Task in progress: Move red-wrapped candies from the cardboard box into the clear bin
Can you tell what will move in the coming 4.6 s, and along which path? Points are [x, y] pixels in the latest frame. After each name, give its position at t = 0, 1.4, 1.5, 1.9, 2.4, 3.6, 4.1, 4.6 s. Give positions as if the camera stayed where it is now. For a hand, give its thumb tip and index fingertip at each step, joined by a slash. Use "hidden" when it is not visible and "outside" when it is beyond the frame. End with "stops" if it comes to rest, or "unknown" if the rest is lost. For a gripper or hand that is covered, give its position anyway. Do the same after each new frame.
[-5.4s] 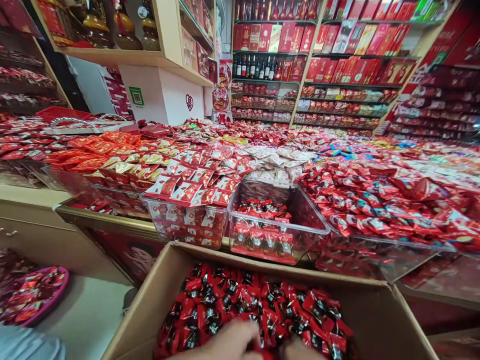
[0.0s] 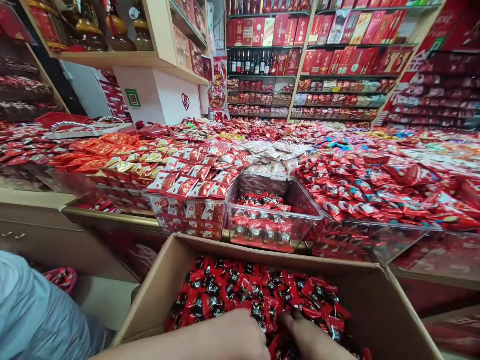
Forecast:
red and black wrapped candy: hidden [282, 298] [279, 291] [266, 260] [249, 210] hidden hidden hidden
left hand: outside [286, 306]/[281, 298] [286, 306]/[282, 293] [266, 265]/[276, 258] [238, 216]/[249, 226] unknown

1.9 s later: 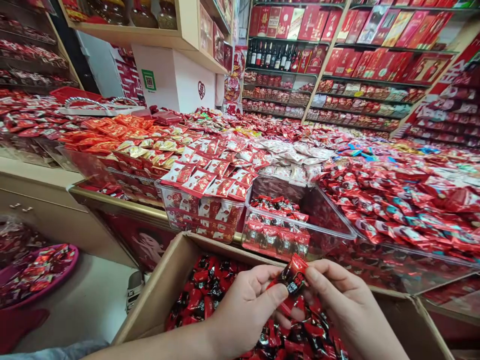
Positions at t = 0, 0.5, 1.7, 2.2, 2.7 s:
red and black wrapped candy: [293, 278] [283, 219] hidden hidden hidden
left hand: [294, 285]/[303, 276] [272, 226]/[279, 238] unknown
right hand: [305, 272]/[300, 278] [305, 223]/[304, 234] [255, 196]/[256, 200] [291, 251]/[295, 261] [270, 282]/[265, 281]

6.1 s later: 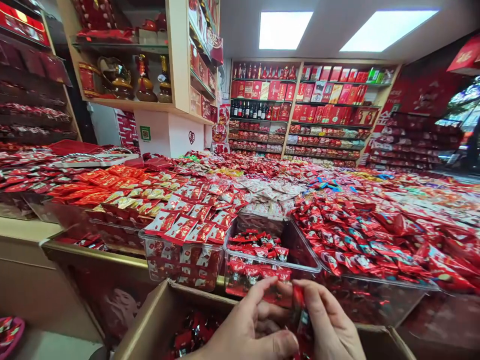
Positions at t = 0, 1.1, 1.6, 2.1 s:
red and black wrapped candy: [301, 320] [280, 303] hidden hidden
left hand: [295, 343]/[282, 281] [281, 316]/[279, 294] [258, 300]/[266, 298] [254, 306]/[265, 305]
right hand: [305, 287]/[291, 284] [296, 307]/[304, 301] unknown

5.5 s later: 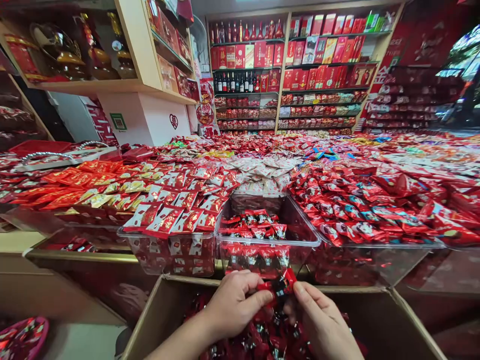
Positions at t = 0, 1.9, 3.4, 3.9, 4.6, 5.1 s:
left hand: [271, 295]/[270, 314] [263, 316]/[272, 303] [262, 312]/[270, 300] [268, 330]/[280, 326] [284, 313]/[288, 309] [281, 320]/[278, 304]
right hand: [295, 290]/[286, 302] [266, 205]/[269, 208] unknown

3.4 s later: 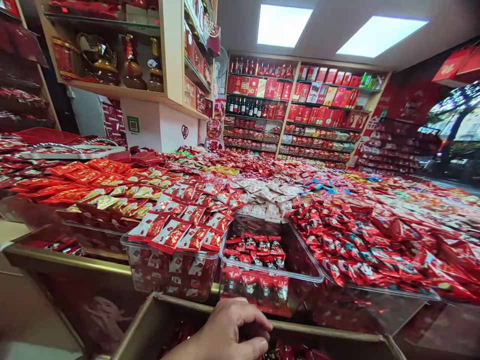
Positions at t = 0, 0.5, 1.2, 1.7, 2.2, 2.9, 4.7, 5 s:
red and black wrapped candy: hidden hidden [288, 357] outside [299, 351] hidden hidden hidden
left hand: [262, 349]/[272, 336] outside [291, 353]/[293, 349] outside/[280, 342] [253, 323]/[252, 330] [238, 317]/[242, 313] [251, 319]/[255, 316] outside

